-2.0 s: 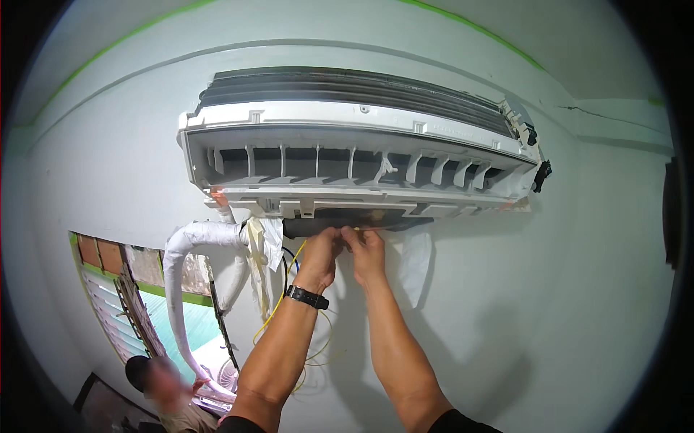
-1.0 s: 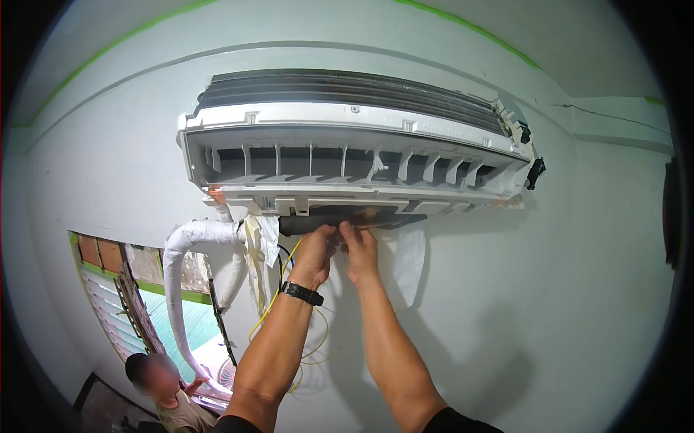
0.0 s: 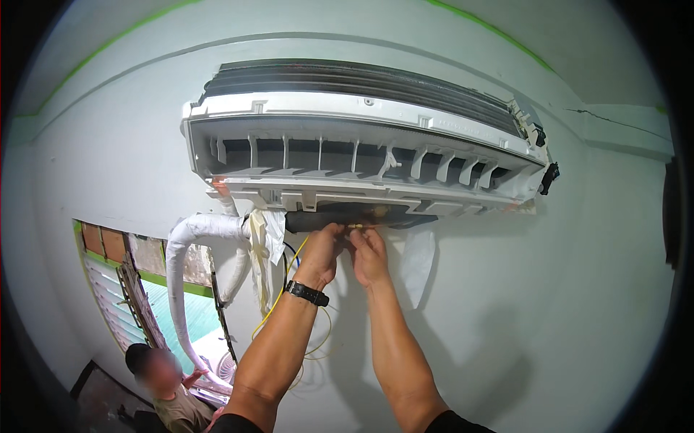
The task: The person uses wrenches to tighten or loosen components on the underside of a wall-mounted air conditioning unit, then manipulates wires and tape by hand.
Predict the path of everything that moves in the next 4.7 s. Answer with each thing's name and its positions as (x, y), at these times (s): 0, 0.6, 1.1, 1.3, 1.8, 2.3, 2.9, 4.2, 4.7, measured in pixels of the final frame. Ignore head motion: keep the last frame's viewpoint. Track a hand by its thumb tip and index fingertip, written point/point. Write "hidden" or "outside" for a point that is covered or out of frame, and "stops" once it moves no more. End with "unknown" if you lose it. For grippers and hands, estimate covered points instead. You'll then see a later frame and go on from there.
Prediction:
left hand: (343, 226)/(345, 224) (339, 227)/(342, 223) (341, 228)/(343, 227) (342, 229)/(344, 229) (341, 228)/(343, 227) (341, 227)/(344, 230) (343, 228)/(344, 227) outside/(232, 427) (243, 432)/(239, 427)
right hand: (360, 225)/(356, 223) (348, 229)/(352, 225) (355, 226)/(354, 224) (355, 224)/(355, 228) (351, 226)/(353, 227) (355, 223)/(354, 228) (357, 224)/(358, 231) outside (485, 409)/(457, 414)

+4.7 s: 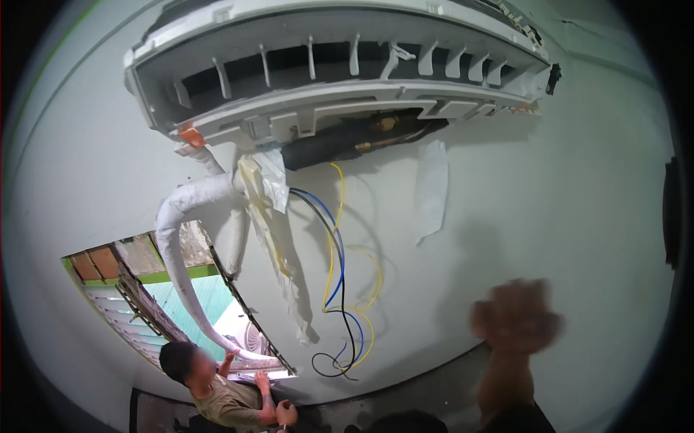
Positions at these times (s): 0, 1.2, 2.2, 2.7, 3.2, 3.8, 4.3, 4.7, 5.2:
large adjustable wrench: hidden (277, 390) (393, 399) (412, 390) (404, 356) (373, 227) (356, 215) (350, 221) (351, 233)
smaller adjustable wrench: hidden hidden (384, 396) (404, 394) (411, 361) (411, 210) (376, 171) (376, 165) (380, 161)
left hand: (293, 402)/(288, 398) (286, 392)/(285, 387) (387, 412)/(395, 398) (394, 356)/(411, 354) (386, 333)/(400, 331) (377, 194)/(373, 187) (366, 183)/(356, 167) (367, 181)/(363, 173) (371, 195)/(358, 182)
right hand: (552, 325)/(526, 335) (493, 361)/(488, 357) (380, 364)/(372, 373) (392, 379)/(397, 365) (406, 361)/(410, 343) (398, 209)/(400, 192) (367, 165)/(374, 150) (366, 165)/(372, 150) (368, 160)/(376, 146)

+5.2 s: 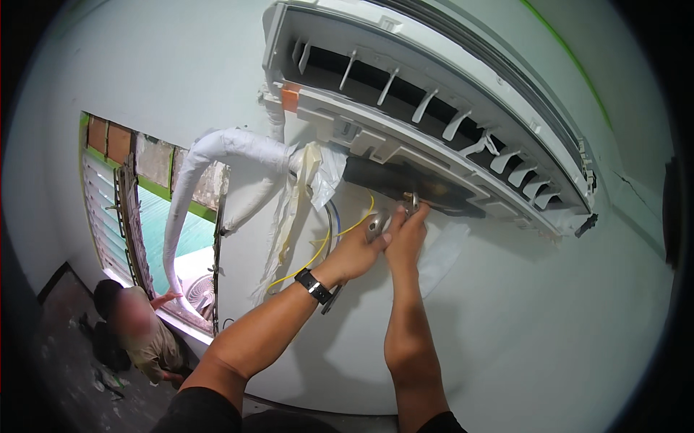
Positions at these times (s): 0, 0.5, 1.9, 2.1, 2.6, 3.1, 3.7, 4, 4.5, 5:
large adjustable wrench: (352, 260) (351, 267) (349, 243) (346, 237) (344, 234) (334, 225) (339, 233) (347, 243) (352, 243) (356, 244)
smaller adjustable wrench: (411, 214) (411, 214) (403, 219) (400, 216) (399, 216) (392, 211) (391, 209) (389, 225) (388, 228) (391, 231)
left hand: (389, 238)/(382, 221) (389, 248)/(373, 234) (393, 208)/(378, 201) (393, 204)/(375, 199) (395, 209)/(376, 204) (390, 204)/(367, 205) (384, 210)/(368, 202) (390, 204)/(373, 197) (393, 206)/(375, 195) (391, 212)/(374, 199)
right hand: (402, 207)/(415, 200) (403, 207)/(410, 211) (398, 214)/(406, 213) (395, 212)/(403, 212) (396, 211)/(403, 210) (393, 209)/(402, 209) (392, 210)/(400, 210) (395, 211)/(398, 209) (389, 211)/(390, 210) (395, 212)/(396, 209)

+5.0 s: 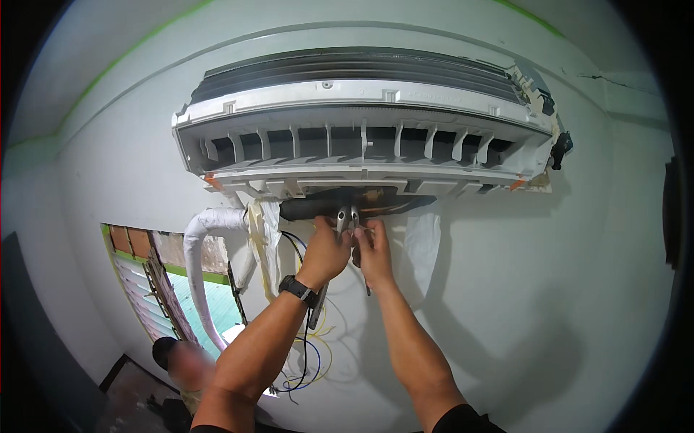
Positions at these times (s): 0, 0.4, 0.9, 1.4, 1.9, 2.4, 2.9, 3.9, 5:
large adjustable wrench: (327, 268) (327, 260) (329, 258) (330, 267) (339, 265) (350, 270) (354, 267) (360, 265) (353, 254)
left hand: (347, 231)/(332, 225) (342, 230)/(331, 226) (345, 226)/(334, 228) (339, 243)/(336, 228) (345, 253)/(345, 245) (348, 270)/(354, 261) (350, 266)/(358, 260) (360, 262)/(358, 255) (348, 252)/(367, 272)
right hand: (356, 229)/(360, 226) (354, 228)/(357, 226) (352, 226)/(356, 224) (355, 233)/(360, 235) (366, 256)/(367, 246) (372, 248)/(371, 257) (375, 247)/(372, 256) (376, 244)/(372, 253) (367, 243)/(364, 253)

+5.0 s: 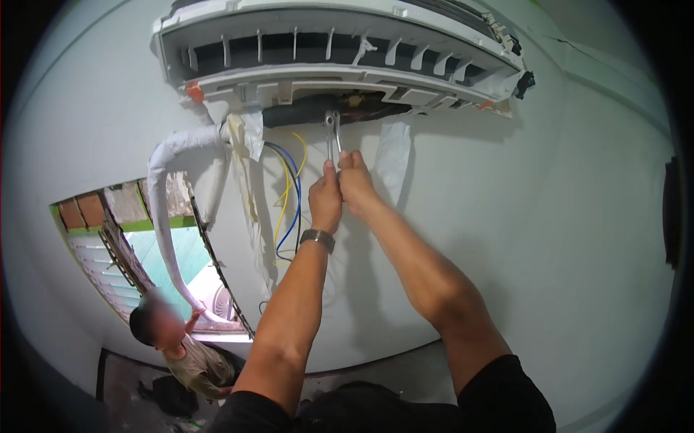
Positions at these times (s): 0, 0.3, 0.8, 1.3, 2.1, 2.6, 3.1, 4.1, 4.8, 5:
large adjustable wrench: (330, 165) (318, 167) (324, 166) (322, 165) (327, 161) (328, 160) (330, 163) (315, 163) stops
left hand: (326, 162)/(343, 182) (318, 163)/(330, 191) (326, 164)/(339, 191) (323, 162)/(337, 190) (324, 160)/(339, 187) (327, 159)/(341, 188) (324, 161)/(334, 192) (311, 159)/(313, 192) stops
right hand: (343, 153)/(339, 163) (339, 161)/(334, 169) (340, 161)/(339, 171) (338, 158)/(336, 172) (340, 158)/(336, 174) (344, 161)/(340, 175) (345, 157)/(342, 174) (352, 165)/(358, 165) (344, 158)/(352, 150) (334, 140)/(345, 138)

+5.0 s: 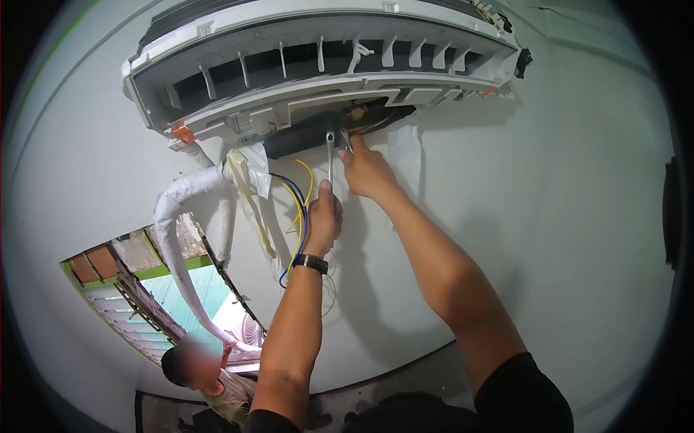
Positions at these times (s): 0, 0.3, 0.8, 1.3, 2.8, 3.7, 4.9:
large adjustable wrench: (330, 182) (332, 181) (339, 179) (339, 180) (341, 180) (342, 178) (352, 176)
smaller adjustable wrench: (359, 166) (365, 168) (371, 176) (371, 166) (374, 169) (377, 169) (369, 160)
left hand: (323, 180)/(330, 214) (324, 181)/(331, 214) (333, 180)/(342, 213) (337, 181)/(351, 211) (336, 181)/(349, 211) (337, 181)/(350, 211) (354, 178)/(367, 197)
right hand: (343, 154)/(355, 150) (347, 148)/(355, 141) (352, 159)/(359, 147) (365, 172)/(371, 176) (348, 142)/(356, 141) (348, 146)/(357, 140) (364, 183)/(372, 174)

